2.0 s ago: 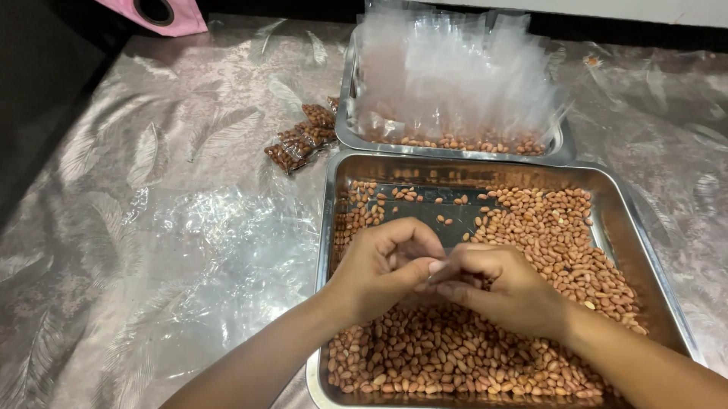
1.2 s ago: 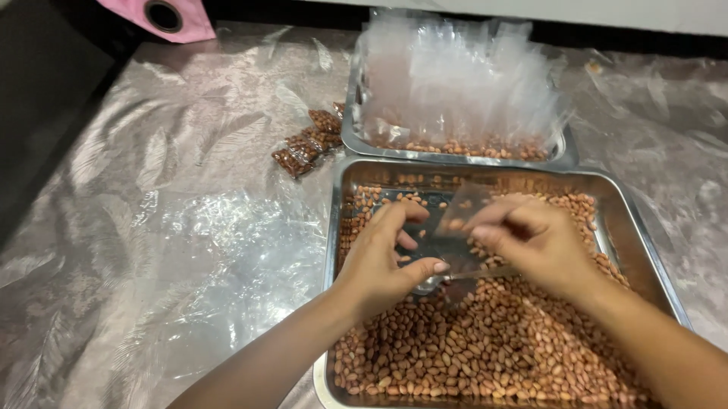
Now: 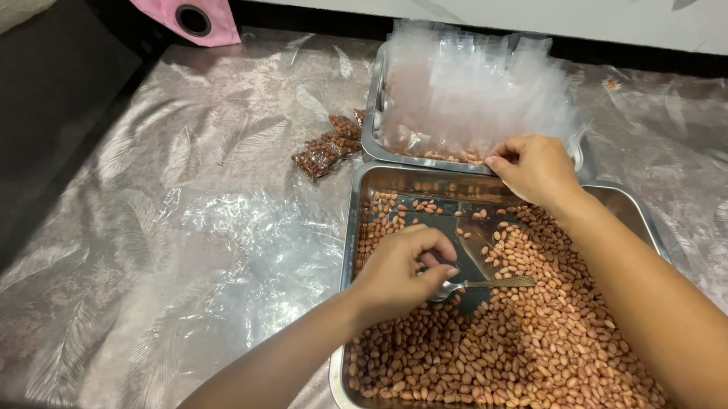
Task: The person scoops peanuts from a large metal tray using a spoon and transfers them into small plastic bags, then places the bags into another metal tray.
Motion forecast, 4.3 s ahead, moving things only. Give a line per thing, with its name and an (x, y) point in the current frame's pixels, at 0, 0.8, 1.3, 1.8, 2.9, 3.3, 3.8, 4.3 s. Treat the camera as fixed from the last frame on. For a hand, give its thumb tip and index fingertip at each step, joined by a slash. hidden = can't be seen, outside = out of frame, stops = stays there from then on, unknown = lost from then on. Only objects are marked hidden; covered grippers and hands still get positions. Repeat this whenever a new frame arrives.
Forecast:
metal spoon with gold handle: (480, 284) (474, 285) (481, 217) (443, 274) (627, 202) (569, 231) (537, 223) (508, 270)
small clear plastic bag: hidden (314, 224) (337, 177) (405, 250) (426, 250) (434, 256) stops
left hand: (447, 272)/(455, 261) (303, 231)/(307, 227) (329, 171)/(338, 156) (404, 224)/(414, 200) (414, 227)/(414, 230) (427, 252)/(428, 231) (431, 267)/(437, 241) (434, 262)/(431, 232)
right hand: (494, 166)/(496, 162) (499, 287)/(496, 281) (494, 230)/(497, 226) (467, 273)/(466, 278) (657, 181)/(641, 185) (574, 218)/(571, 224) (574, 202)/(555, 207) (530, 229)/(510, 251)

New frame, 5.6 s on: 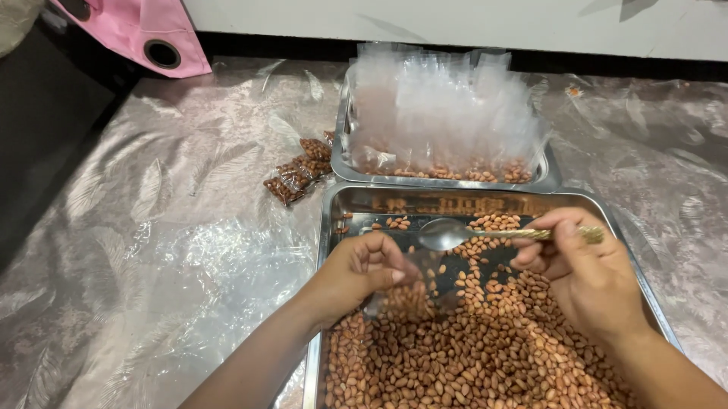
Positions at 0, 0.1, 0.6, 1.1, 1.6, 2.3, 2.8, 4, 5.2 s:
metal spoon with gold handle: (506, 234) (523, 225) (456, 301) (453, 296) (453, 296) (453, 296) (453, 296) (477, 262) (526, 246)
small clear plastic bag: (407, 290) (397, 279) (387, 264) (418, 284) (561, 191) (530, 163) (544, 156) stops
small clear plastic bag: hidden hidden hidden hidden hidden hidden hidden (385, 301) (417, 293)
left hand: (401, 277)/(399, 269) (399, 261)/(393, 256) (384, 248)/(381, 226) (410, 270)/(411, 251) (402, 262)/(402, 242) (405, 271)/(408, 270) (341, 271)/(368, 253) (412, 263)/(405, 269) (415, 308)/(415, 284)
right hand: (565, 225)/(540, 224) (586, 209)/(556, 214) (494, 305)/(486, 309) (446, 311)/(432, 267) (565, 193)/(568, 196) (534, 166)/(532, 158) (530, 169)/(562, 136) (503, 264)/(501, 267) (580, 203)/(562, 220)

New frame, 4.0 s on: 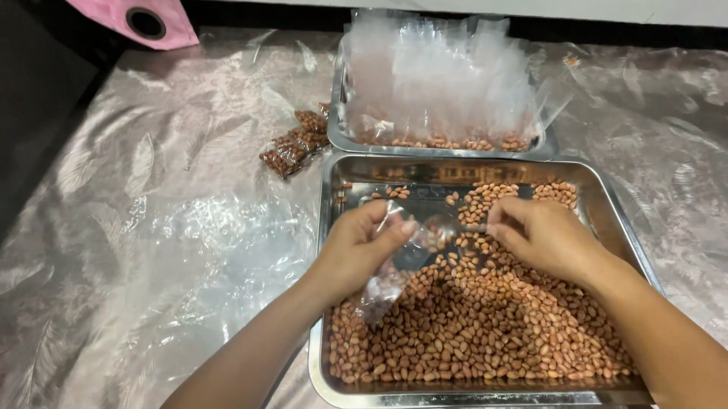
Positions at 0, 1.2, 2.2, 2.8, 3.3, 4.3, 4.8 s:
metal spoon with gold handle: (474, 228) (522, 210) (507, 220) (450, 275) (454, 274) (464, 271) (464, 271)
small clear plastic bag: (384, 267) (416, 254) (420, 268) (409, 245) (419, 254) (539, 166) (559, 90)
left hand: (410, 230)/(404, 236) (415, 274)/(414, 251) (407, 280)/(421, 249) (407, 243)/(410, 232) (439, 275)/(433, 248) (421, 254)/(423, 244) (424, 268)/(429, 265)
right hand: (499, 231)/(497, 235) (576, 167)/(558, 184) (578, 226)/(547, 225) (479, 258)/(490, 276) (439, 282)/(440, 284) (563, 178)/(564, 172) (551, 96)/(560, 97)

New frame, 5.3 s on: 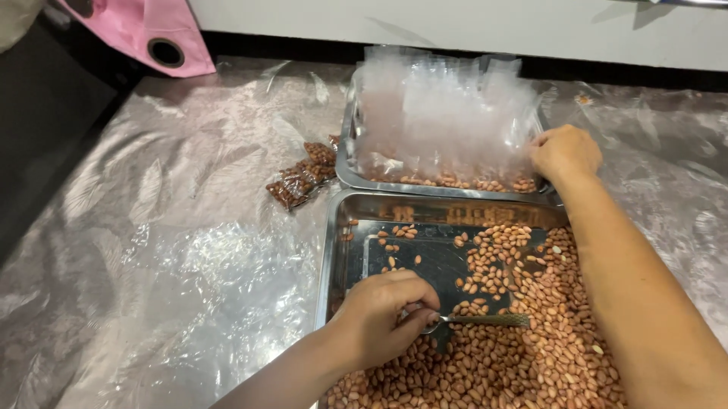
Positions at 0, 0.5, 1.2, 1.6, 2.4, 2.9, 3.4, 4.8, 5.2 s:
metal spoon with gold handle: (472, 320) (472, 320) (453, 311) (459, 278) (441, 303) (492, 287) (506, 241) (434, 312) (437, 312)
small clear plastic bag: hidden hidden (296, 257) (362, 260) (406, 275) (402, 275) (402, 275) (396, 280) (414, 300)
left hand: (426, 315)/(430, 310) (316, 263)/(333, 256) (283, 251)/(295, 252) (338, 243)/(345, 213) (389, 260)/(388, 246) (390, 267)/(384, 244) (392, 272)/(387, 248) (394, 265)/(395, 254) (413, 294)/(411, 279)
right hand: (536, 151)/(537, 154) (565, 168)/(589, 117) (477, 311)/(476, 308) (484, 279)/(484, 282) (477, 261)/(458, 275) (542, 220)/(521, 237) (586, 196)/(563, 207) (471, 291)/(479, 311) (440, 315)/(424, 311)

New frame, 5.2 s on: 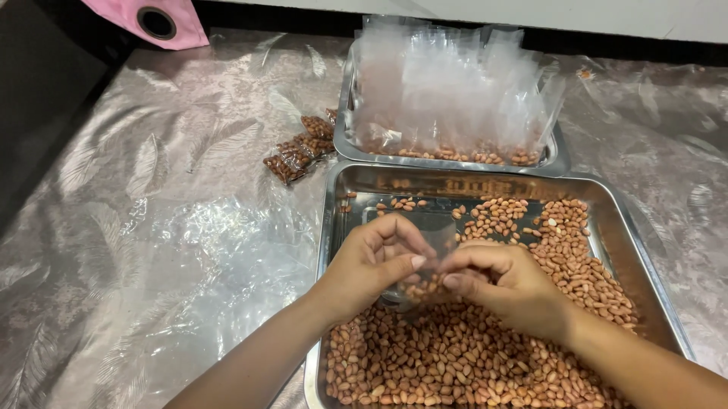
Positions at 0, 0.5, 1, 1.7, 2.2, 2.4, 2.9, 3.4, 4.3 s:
metal spoon with gold handle: (442, 285) (447, 284) (453, 282) (453, 282) (453, 282) (453, 282) (436, 283) (437, 279) (470, 275)
small clear plastic bag: (425, 264) (445, 265) (470, 236) (550, 141) (549, 139) (552, 133) (566, 122) stops
small clear plastic bag: hidden hidden hidden hidden hidden hidden hidden (282, 213) (411, 274)
left hand: (421, 264)/(419, 249) (435, 282)/(437, 282) (442, 277)/(430, 233) (430, 272)/(430, 269) (427, 272)/(428, 271) (428, 273)/(428, 273) (289, 242)/(303, 220) (278, 232)/(285, 206) (402, 284)/(413, 252)
right hand: (447, 285)/(430, 282) (446, 291)/(444, 292) (473, 259)/(474, 250) (555, 146)/(558, 139) (550, 148)/(550, 150) (547, 149)/(551, 147) (480, 268)/(474, 256) (469, 276)/(475, 279) (500, 235)/(483, 248)

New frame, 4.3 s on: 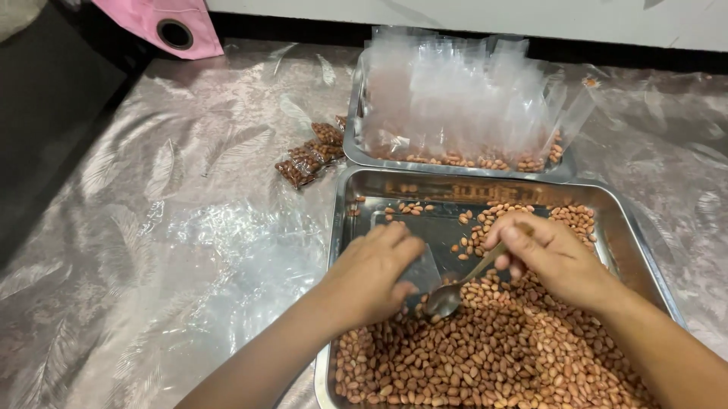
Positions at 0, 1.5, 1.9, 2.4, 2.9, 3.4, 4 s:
metal spoon with gold handle: (477, 272) (539, 215) (511, 230) (473, 238) hidden hidden (459, 298)
small clear plastic bag: (419, 273) (432, 253) (426, 275) (409, 239) (461, 270) (461, 254) (460, 136)
left hand: (409, 283)/(420, 251) (411, 261)/(420, 243) (415, 295)/(443, 251) (403, 232)/(409, 224) (443, 273)/(458, 271) (444, 269)/(446, 273) (437, 286)/(439, 277)
right hand: (507, 233)/(490, 246) (593, 174)/(568, 188) (570, 233)/(542, 229) (506, 227)/(481, 222) (459, 302)/(451, 273) (459, 291)/(451, 284) (466, 161)/(461, 154)

